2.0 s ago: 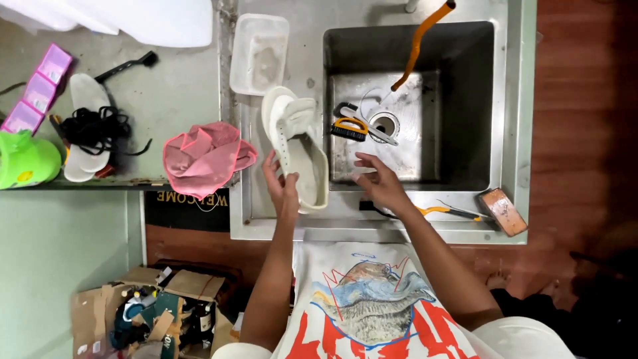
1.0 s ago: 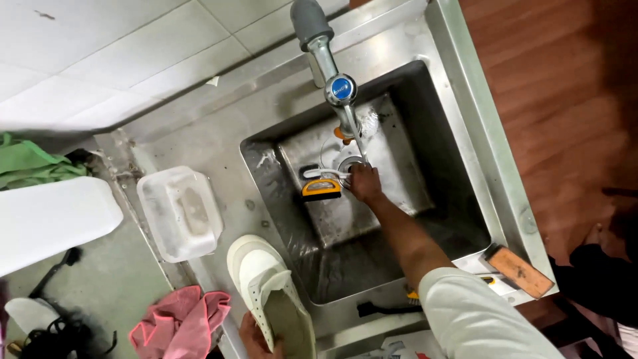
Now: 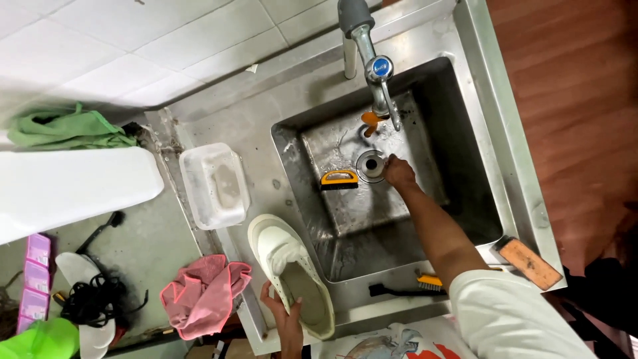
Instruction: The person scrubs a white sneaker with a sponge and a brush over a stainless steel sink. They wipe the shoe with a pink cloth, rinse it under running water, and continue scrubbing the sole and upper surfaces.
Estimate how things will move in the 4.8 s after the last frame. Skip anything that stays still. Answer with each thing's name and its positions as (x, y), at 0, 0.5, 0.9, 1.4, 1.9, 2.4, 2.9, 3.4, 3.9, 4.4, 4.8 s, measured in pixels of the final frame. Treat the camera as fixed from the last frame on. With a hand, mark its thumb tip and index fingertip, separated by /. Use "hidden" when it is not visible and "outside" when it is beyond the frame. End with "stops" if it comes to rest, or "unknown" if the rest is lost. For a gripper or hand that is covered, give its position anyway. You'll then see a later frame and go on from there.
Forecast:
white sneaker: (291, 273) (277, 277) (272, 285) (269, 290) (267, 285) (267, 283) (268, 296) (266, 294) (264, 288) (259, 278) (258, 282)
white long-handled brush with grey bristles: (379, 147) (361, 167) (252, 202) (232, 211) (299, 344) (282, 288) (301, 314) (292, 308) (274, 289) (265, 293) (269, 291)
left hand: (299, 300)/(270, 282) (284, 294)/(263, 289) (276, 301)/(255, 285) (254, 315)/(253, 309) (273, 304)/(265, 265) (282, 309)/(255, 257) (282, 324)/(258, 263) (282, 325)/(256, 261) (283, 320)/(256, 258) (278, 314)/(253, 258) (283, 321)/(255, 257)
right hand: (385, 165)/(389, 165) (377, 175)/(384, 179) (281, 231)/(265, 204) (246, 228)/(242, 207) outside/(325, 344) (296, 308)/(286, 288) (327, 338)/(318, 314) (317, 332)/(304, 305) (287, 311)/(278, 289) (279, 305)/(267, 285) (289, 312)/(277, 289)

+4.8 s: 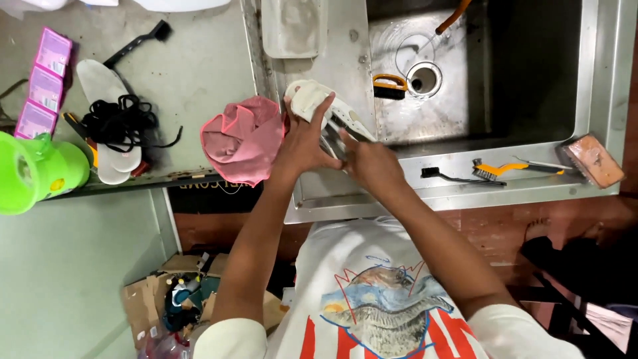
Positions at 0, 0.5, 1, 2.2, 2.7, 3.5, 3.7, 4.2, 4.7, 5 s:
white sneaker: (331, 120) (330, 121) (330, 122) (337, 127) (337, 127) (335, 128) (342, 132) (344, 138) (344, 140) (338, 132)
white long-handled brush with grey bristles: (337, 137) (335, 138) (341, 134) (348, 139) (342, 139) (351, 138) (366, 163) (382, 181) (378, 177) (351, 144)
left hand: (347, 169)/(333, 92) (345, 166)/(329, 95) (348, 168)/(329, 88) (353, 169)/(330, 98) (351, 168)/(329, 101) (356, 175)/(330, 101) (361, 173)/(329, 96) (362, 180)/(332, 102) (364, 182)/(332, 105) (358, 175)/(307, 110)
right hand: (351, 164)/(340, 142) (347, 164)/(334, 140) (359, 159)/(346, 144) (363, 165)/(354, 142) (358, 167)/(349, 145) (360, 174)/(356, 143) (384, 198)/(372, 173) (398, 217)/(389, 195) (398, 216)/(385, 188) (360, 175)/(356, 153)

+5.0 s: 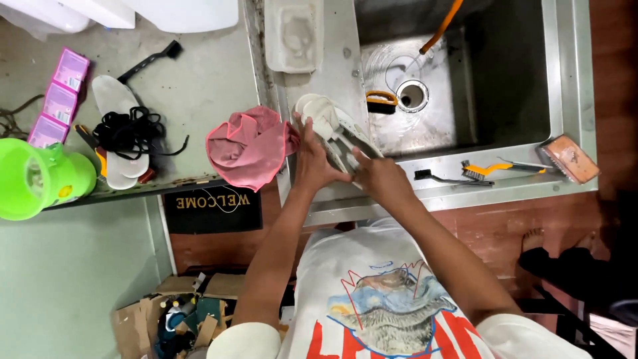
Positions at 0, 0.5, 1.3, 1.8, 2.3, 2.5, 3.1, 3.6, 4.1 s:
white long-handled brush with grey bristles: (350, 148) (355, 156) (358, 144) (383, 166) (404, 180) (442, 158) (464, 137) (339, 54) (313, 51)
left hand: (356, 179)/(308, 117) (357, 176)/(306, 114) (359, 177)/(313, 110) (363, 176)/(311, 113) (351, 185)/(300, 121) (341, 151)/(352, 101) (323, 128)/(309, 137) (323, 145)/(312, 135) (318, 154)/(311, 144)
right hand: (359, 176)/(354, 156) (372, 183)/(362, 177) (381, 166)/(372, 148) (407, 181)/(399, 170) (441, 195)/(422, 183) (488, 186)/(477, 158) (482, 165)/(483, 145) (360, 75)/(350, 54) (326, 58)/(317, 51)

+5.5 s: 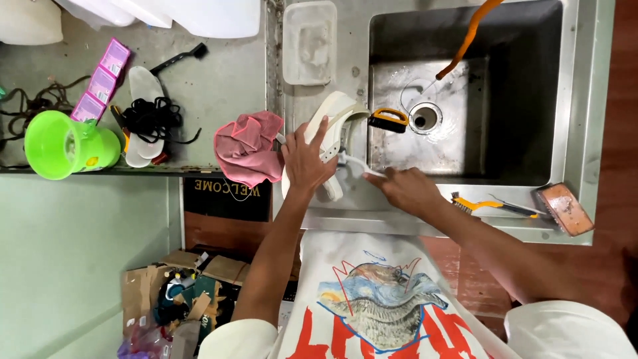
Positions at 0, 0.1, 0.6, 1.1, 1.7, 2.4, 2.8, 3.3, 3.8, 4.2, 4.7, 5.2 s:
white long-handled brush with grey bristles: (361, 166) (379, 138) (365, 166) (356, 172) (368, 169) (358, 161) (366, 153) (357, 166) (359, 158) (368, 143) (362, 158) (348, 155)
left hand: (334, 154)/(326, 119) (335, 156)/(327, 119) (336, 173)/(332, 117) (331, 173)/(328, 116) (331, 173)/(328, 116) (330, 174)/(329, 116) (327, 174)/(328, 116) (327, 173)/(325, 115) (327, 172)/(327, 114) (325, 173)/(326, 116) stops
right hand: (390, 186)/(368, 176) (407, 164)/(386, 151) (387, 191)/(385, 184) (370, 187)/(378, 190) (385, 190)/(392, 194) (367, 181)/(371, 187) (378, 175)/(382, 181) (366, 183)/(371, 192) (368, 178)/(372, 186) (379, 164)/(382, 171) (374, 174)/(371, 184) (357, 165)/(351, 155)

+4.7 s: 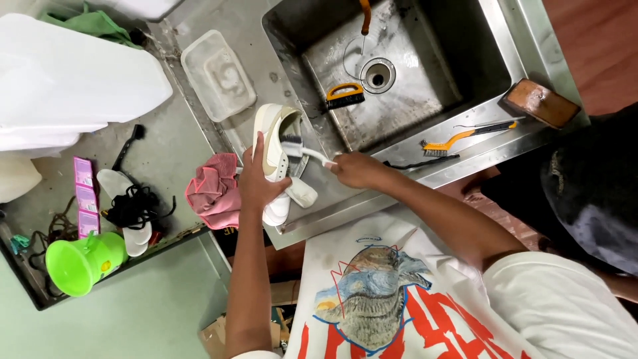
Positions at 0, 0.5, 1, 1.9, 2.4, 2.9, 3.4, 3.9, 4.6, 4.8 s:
white long-handled brush with grey bristles: (314, 154) (301, 157) (306, 152) (303, 193) (304, 151) (304, 157) (303, 186) (311, 152) (323, 140) (324, 144)
right hand: (330, 164)/(337, 173) (313, 162)/(305, 155) (313, 148)/(299, 144) (305, 187)/(292, 185) (314, 150)/(302, 146) (318, 156)/(305, 152) (312, 185)/(298, 183) (325, 152)/(310, 148) (349, 152)/(333, 140) (345, 155)/(334, 144)

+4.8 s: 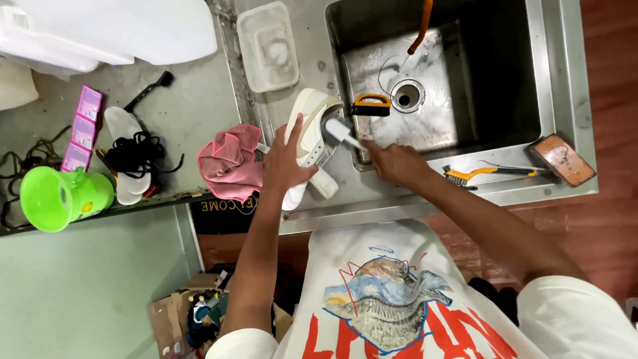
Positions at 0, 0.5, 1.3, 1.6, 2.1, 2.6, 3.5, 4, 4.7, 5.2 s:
white sneaker: (312, 145) (312, 144) (311, 145) (307, 147) (326, 159) (327, 158) (327, 157) (324, 155) stops
white long-handled brush with grey bristles: (355, 143) (342, 160) (338, 164) (337, 173) (433, 141) (351, 100) (312, 121) (315, 139) (331, 150) (321, 135)
left hand: (317, 166)/(301, 114) (319, 166)/(303, 115) (316, 168)/(302, 115) (311, 168)/(300, 115) (323, 172)/(296, 142) (316, 185)/(295, 163) (351, 202)/(313, 173) (313, 169)/(280, 106) (319, 170)/(282, 108) (322, 174)/(284, 110)
right hand: (373, 159)/(364, 146) (357, 172)/(350, 161) (351, 178)/(342, 164) (351, 182)/(346, 174) (442, 159)/(438, 169) (371, 128)/(372, 113) (337, 150)/(330, 124) (333, 170)/(324, 146) (351, 175)/(340, 157) (339, 162)/(330, 143)

